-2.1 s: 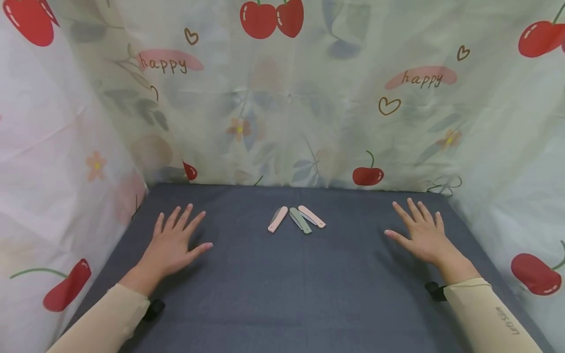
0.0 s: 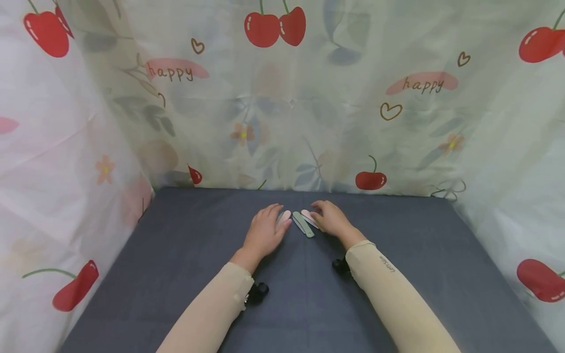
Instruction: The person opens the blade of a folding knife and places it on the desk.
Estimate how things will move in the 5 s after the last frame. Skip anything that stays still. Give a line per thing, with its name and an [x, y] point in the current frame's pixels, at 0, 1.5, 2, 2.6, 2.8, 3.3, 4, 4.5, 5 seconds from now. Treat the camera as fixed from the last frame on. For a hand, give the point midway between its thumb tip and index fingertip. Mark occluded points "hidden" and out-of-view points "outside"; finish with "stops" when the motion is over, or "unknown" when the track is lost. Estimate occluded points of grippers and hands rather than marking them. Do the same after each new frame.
pink folding knife: [312, 219] [308, 216] [306, 226] [301, 240] [301, 241] [304, 237] [308, 233] [311, 234] [306, 242]
left hand: [286, 212] [302, 209] [300, 216] [298, 225] [299, 227] [292, 222] [280, 222] [282, 226] [280, 231]
right hand: [310, 208] [307, 211] [305, 215] [302, 223] [303, 225] [308, 220] [318, 222] [320, 223] [315, 230]

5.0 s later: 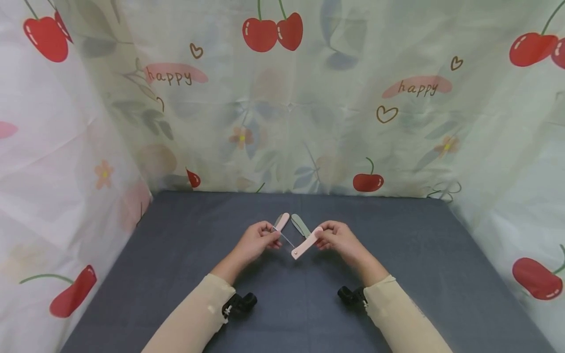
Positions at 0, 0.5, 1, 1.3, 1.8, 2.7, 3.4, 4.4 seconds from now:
pink folding knife: [305, 244] [305, 254] [305, 228] [305, 221] [307, 222] [307, 233] [312, 238] [350, 247]
left hand: [279, 233] [276, 237] [271, 221] [270, 218] [270, 220] [271, 230] [274, 236] [284, 225]
right hand: [314, 232] [312, 241] [318, 223] [319, 218] [319, 220] [321, 229] [326, 235] [363, 242]

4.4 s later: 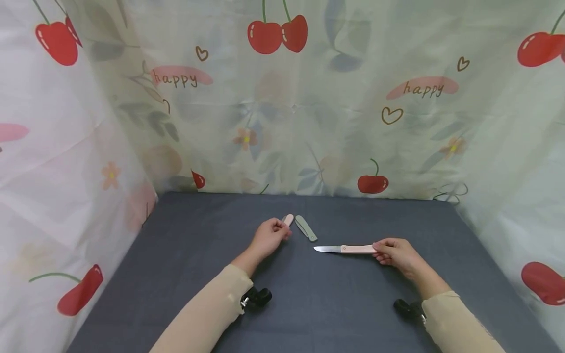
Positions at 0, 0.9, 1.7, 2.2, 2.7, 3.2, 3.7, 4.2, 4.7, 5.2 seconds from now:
pink folding knife: [355, 249] [361, 252] [366, 253] stops
green folding knife: [306, 228] [308, 228] [306, 225] [309, 230] [306, 232] [304, 230] [303, 239] [302, 248] [303, 254] [306, 255]
left hand: [288, 226] [303, 221] [304, 226] [305, 230] [303, 231] [301, 230] [301, 233] [298, 234] [299, 238] [297, 239]
right hand: [368, 244] [377, 246] [362, 234] [342, 226] [322, 220] [311, 217] [306, 222] [301, 228] [302, 232] [306, 233]

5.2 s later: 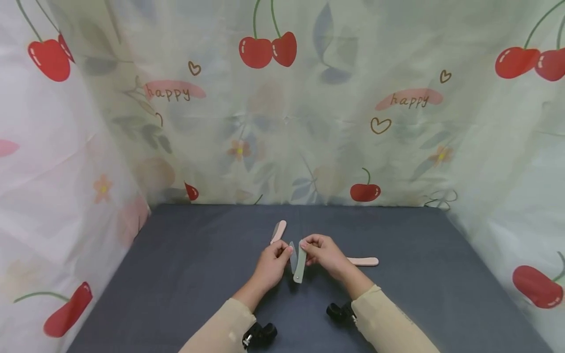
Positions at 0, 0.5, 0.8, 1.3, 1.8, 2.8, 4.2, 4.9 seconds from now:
green folding knife: [300, 264] [301, 253] [301, 252] [301, 252] [300, 262] [301, 246] [303, 245] [304, 256]
left hand: [291, 248] [278, 241] [273, 240] [273, 241] [273, 248] [268, 238] [270, 242] [270, 255]
right hand: [300, 242] [308, 238] [311, 237] [310, 238] [309, 247] [314, 237] [317, 241] [320, 252]

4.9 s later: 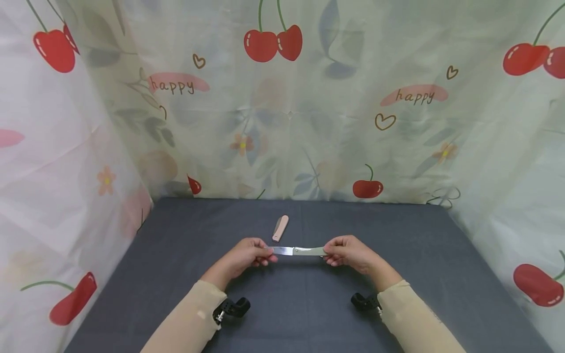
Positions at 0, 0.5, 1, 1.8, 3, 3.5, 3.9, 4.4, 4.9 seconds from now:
green folding knife: [305, 251] [308, 253] [310, 265] stops
pink folding knife: [281, 228] [281, 228] [281, 228] [281, 228] [280, 232] [284, 233] [290, 234] [291, 243] [289, 250]
left hand: [272, 250] [271, 248] [267, 235] [277, 224] [276, 234] [282, 235] [287, 235] stops
right hand: [322, 248] [324, 251] [326, 260] [330, 265] [311, 231] [302, 221] [297, 220] [295, 224] [290, 230]

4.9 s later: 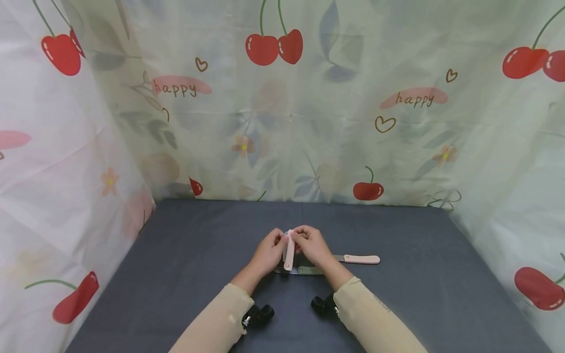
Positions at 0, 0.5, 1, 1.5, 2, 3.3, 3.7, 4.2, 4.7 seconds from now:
pink folding knife: [290, 251] [293, 252] [297, 249] [297, 249] [296, 258] [296, 234] [296, 229] [297, 234] [297, 246]
left hand: [287, 237] [286, 238] [281, 236] [272, 236] [272, 243] [262, 227] [262, 225] [265, 231] [265, 243]
right hand: [291, 231] [293, 233] [303, 231] [307, 234] [305, 245] [311, 227] [312, 225] [312, 229] [312, 244]

